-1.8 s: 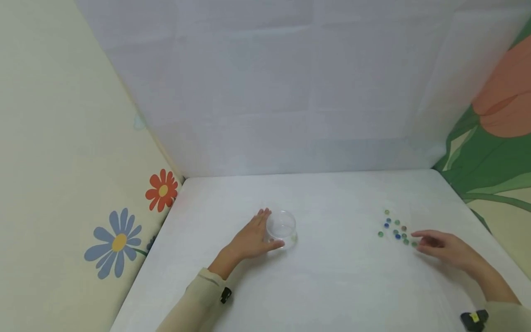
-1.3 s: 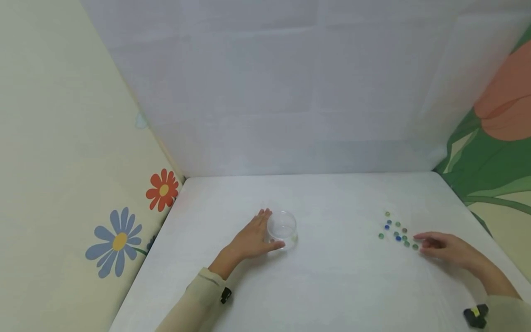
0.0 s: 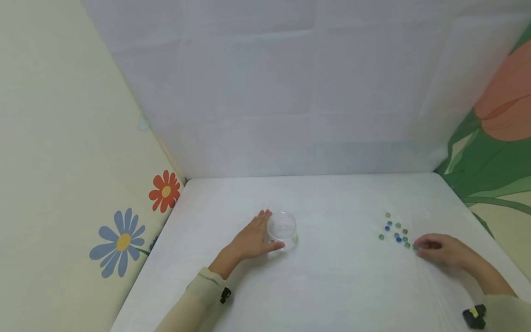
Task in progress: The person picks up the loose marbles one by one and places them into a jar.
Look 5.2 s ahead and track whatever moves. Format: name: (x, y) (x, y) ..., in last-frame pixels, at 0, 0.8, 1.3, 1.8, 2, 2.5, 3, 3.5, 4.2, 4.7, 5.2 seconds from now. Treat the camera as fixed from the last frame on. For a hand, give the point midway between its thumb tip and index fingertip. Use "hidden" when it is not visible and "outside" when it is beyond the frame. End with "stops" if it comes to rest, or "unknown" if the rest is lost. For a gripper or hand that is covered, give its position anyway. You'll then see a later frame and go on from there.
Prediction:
blue-green glass marble: (417, 248) (410, 240) (398, 237) (386, 235) (380, 234) (367, 230) (355, 229) (345, 228) (330, 227) (323, 226) (315, 224)
right hand: (407, 248) (401, 242) (390, 239) (376, 236) (370, 236) (357, 231) (346, 229) (335, 229) (321, 229) (315, 227) (306, 225)

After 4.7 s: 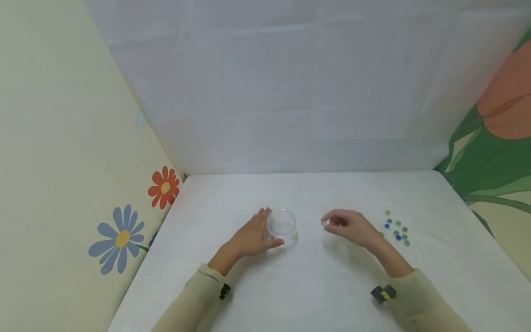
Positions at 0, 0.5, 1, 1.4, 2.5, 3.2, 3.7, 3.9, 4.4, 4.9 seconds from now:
blue-green glass marble: (324, 223) (316, 222) (307, 220) (300, 220) (287, 221) (287, 235) (287, 245) stops
right hand: (315, 224) (306, 223) (297, 223) (290, 222) (277, 223) (277, 222) (283, 222) (291, 221) (302, 220) (315, 218)

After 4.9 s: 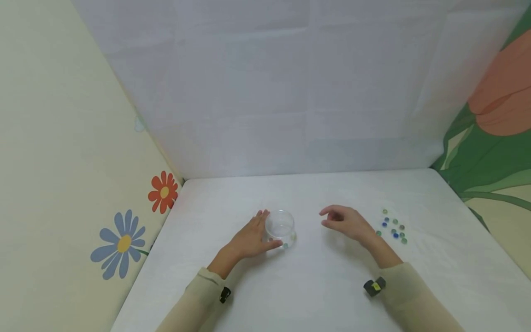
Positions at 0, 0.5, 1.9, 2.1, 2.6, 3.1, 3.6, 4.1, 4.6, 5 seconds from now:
right hand: (312, 218) (325, 216) (363, 216) (369, 213) (375, 208) stops

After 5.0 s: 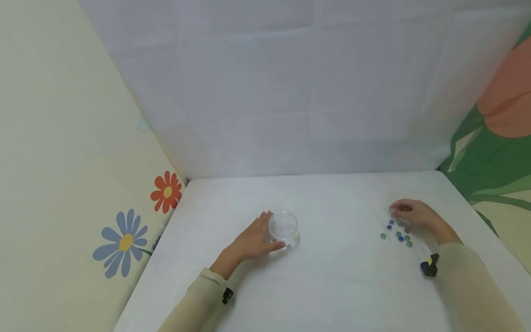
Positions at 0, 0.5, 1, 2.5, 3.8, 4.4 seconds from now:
yellow-green glass marble: (392, 211) (391, 210) (385, 215) (352, 227) (330, 227) (320, 226)
right hand: (382, 211) (380, 210) (373, 214) (341, 227) (320, 228) (309, 227)

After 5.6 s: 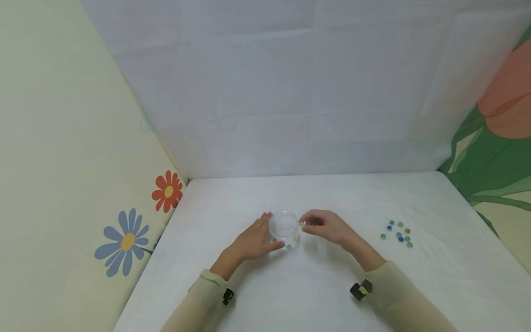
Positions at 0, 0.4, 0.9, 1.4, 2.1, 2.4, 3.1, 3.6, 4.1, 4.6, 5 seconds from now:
right hand: (292, 225) (288, 225) (285, 224) (282, 223) (281, 221) (283, 221) (300, 219) (309, 219) (319, 219) (328, 220) (337, 222)

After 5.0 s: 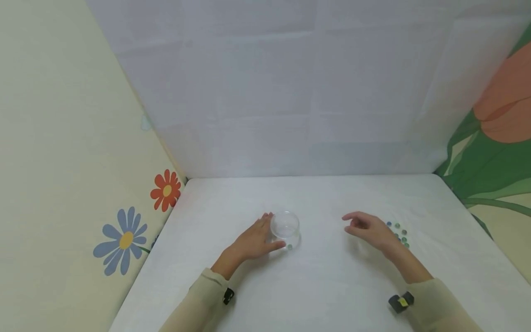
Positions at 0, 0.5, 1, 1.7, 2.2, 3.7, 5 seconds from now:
right hand: (335, 223) (349, 227) (363, 230) (377, 234) (387, 236) (399, 242) (396, 246)

